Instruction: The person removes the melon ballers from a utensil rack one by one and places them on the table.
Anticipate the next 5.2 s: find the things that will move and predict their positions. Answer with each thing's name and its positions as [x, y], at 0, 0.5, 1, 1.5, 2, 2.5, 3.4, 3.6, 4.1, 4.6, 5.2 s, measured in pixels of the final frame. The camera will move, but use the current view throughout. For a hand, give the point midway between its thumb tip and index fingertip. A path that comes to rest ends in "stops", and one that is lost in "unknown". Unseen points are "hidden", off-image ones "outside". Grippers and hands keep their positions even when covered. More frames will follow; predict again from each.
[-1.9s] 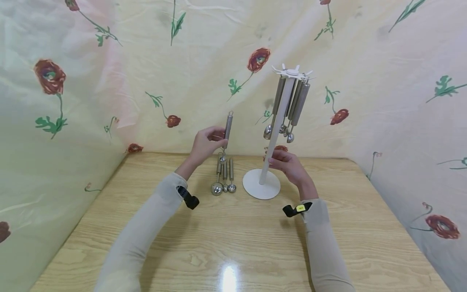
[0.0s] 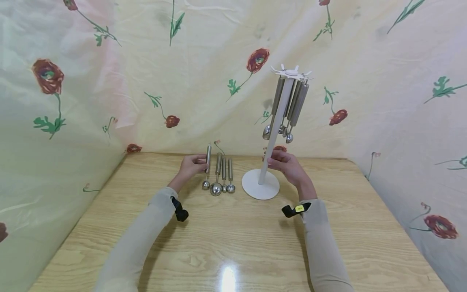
left hand: [215, 161] [215, 162] [217, 164] [218, 166] [216, 167] [213, 166] [210, 162] [213, 160] [239, 141] [272, 121] [287, 115]

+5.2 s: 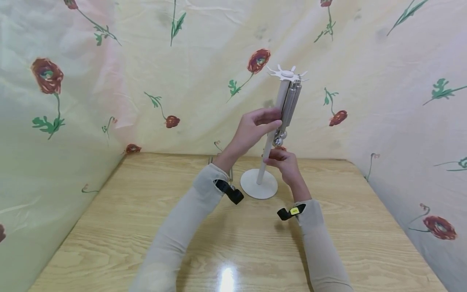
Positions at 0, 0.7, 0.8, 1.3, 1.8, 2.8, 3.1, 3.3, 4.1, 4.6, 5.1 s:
steel melon baller: [285, 115] [285, 117] [285, 117] [286, 115] [287, 117] [239, 140] [226, 145] [219, 151] [200, 162] [199, 167] [200, 170]
left hand: [289, 116] [293, 117] [293, 116] [296, 115] [296, 116] [247, 138] [234, 145] [227, 149] [209, 158] [208, 161] [208, 164]

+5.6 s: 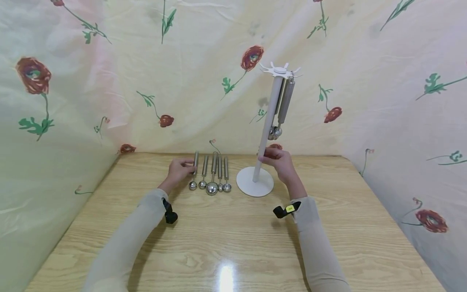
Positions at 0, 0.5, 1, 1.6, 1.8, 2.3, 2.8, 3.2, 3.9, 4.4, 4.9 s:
left hand: [203, 165] [204, 167] [204, 167] [204, 168] [204, 167] [204, 168] [204, 167] [202, 163] [243, 133] [274, 117] [281, 114]

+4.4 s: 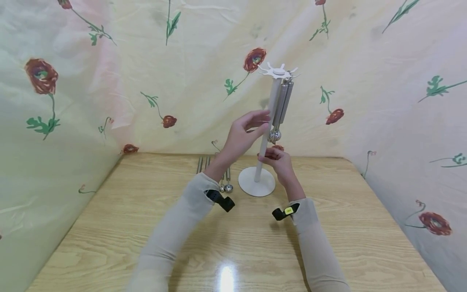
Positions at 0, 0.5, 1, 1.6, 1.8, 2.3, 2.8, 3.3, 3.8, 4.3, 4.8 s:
steel melon baller with oval scoop: [278, 112] [278, 112] [278, 114] [281, 114] [281, 113] [282, 113] [282, 113] [266, 118] [239, 124] [209, 133] [200, 145]
left hand: [276, 118] [283, 115] [284, 116] [288, 114] [288, 113] [289, 110] [291, 112] [274, 117] [247, 122] [218, 132] [208, 143]

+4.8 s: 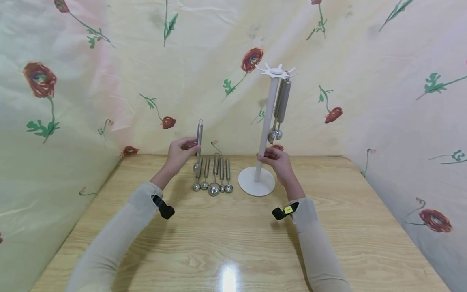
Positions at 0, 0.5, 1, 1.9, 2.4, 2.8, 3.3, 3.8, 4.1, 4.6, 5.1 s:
steel melon baller with oval scoop: [198, 146] [192, 155] [190, 164] [189, 169] [191, 171] [189, 171] stops
left hand: [207, 144] [200, 153] [199, 159] [198, 163] [200, 165] stops

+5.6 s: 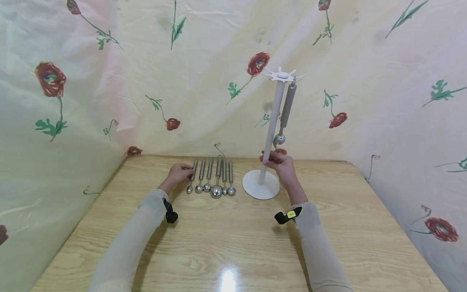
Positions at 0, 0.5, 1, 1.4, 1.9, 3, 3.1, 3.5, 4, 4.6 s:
left hand: [201, 170] [200, 169] [203, 161] [234, 135] [273, 119] [287, 119] stops

